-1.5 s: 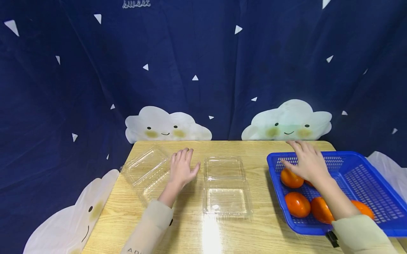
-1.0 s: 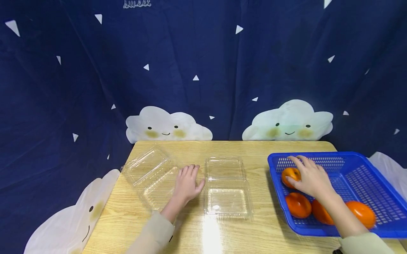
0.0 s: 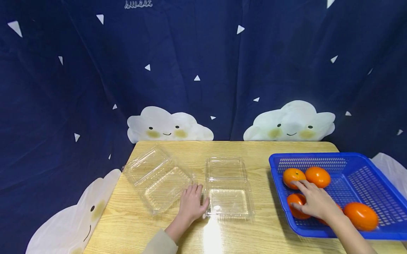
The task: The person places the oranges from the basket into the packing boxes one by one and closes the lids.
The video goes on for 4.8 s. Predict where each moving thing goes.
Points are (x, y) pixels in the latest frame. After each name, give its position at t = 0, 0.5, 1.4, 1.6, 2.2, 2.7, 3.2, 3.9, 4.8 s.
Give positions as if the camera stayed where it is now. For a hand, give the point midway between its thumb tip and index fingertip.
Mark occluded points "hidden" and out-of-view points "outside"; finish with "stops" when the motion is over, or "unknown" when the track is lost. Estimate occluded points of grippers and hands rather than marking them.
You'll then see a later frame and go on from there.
orange: (298, 206) (298, 206) (297, 206) (297, 205) (295, 193) (294, 179) (287, 171) (262, 172) (234, 183)
right hand: (293, 193) (291, 200) (291, 203) (291, 203) (291, 191) (291, 178) (286, 170) (260, 171) (232, 184)

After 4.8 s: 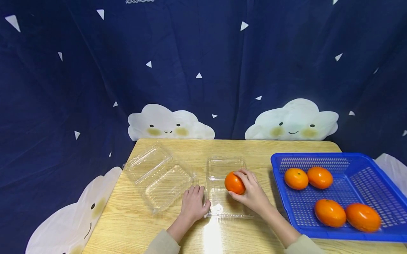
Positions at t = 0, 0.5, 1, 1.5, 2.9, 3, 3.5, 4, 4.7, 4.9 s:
orange: (235, 183) (227, 190) (223, 193) (221, 194) (218, 193) (218, 193) (222, 196) stops
right hand: (233, 184) (225, 190) (220, 193) (218, 194) (216, 195) (216, 195) (217, 196) (220, 190) (248, 169) (259, 166)

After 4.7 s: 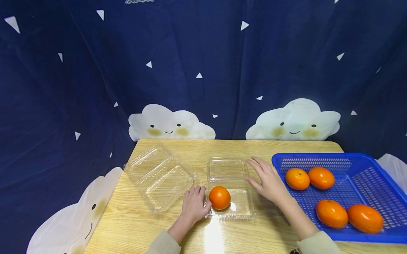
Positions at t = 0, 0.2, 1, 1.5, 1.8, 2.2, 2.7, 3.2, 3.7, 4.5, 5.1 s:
orange: (298, 179) (298, 179) (298, 179) (298, 179) (298, 179) (294, 177) (294, 178) (295, 178) (295, 173) (288, 166) (274, 167)
right hand: (249, 170) (260, 166) (291, 169) (292, 174) (292, 176) (292, 178) (293, 179) (294, 178) (294, 172) (287, 165) (273, 168)

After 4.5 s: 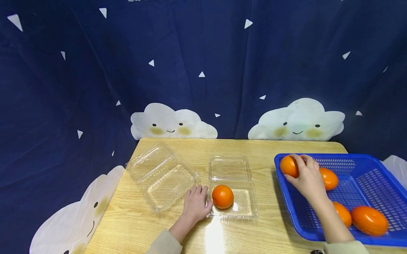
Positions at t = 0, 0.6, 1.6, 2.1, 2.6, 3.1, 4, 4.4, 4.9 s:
orange: (291, 167) (277, 168) (253, 184) (246, 193) (243, 196) (242, 198) (241, 201) stops
right hand: (290, 166) (275, 169) (250, 185) (244, 194) (240, 197) (239, 199) stops

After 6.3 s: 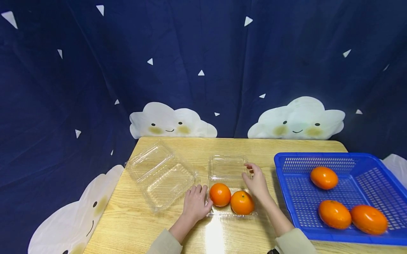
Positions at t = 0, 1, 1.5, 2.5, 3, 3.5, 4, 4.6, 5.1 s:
right hand: (245, 169) (250, 167) (249, 168) (250, 164) (248, 157) (250, 152) (252, 151) (252, 154) (253, 159)

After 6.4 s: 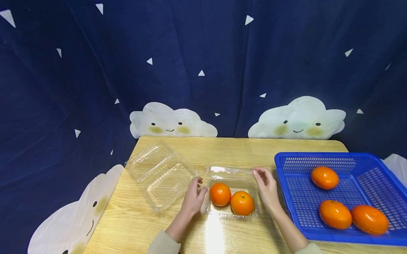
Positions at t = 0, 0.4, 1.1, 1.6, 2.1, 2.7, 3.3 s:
left hand: (207, 183) (205, 172) (211, 173) (213, 179) (215, 187) (215, 195) (216, 200)
right hand: (256, 171) (255, 173) (256, 178) (255, 184) (252, 195) (250, 203) (249, 208)

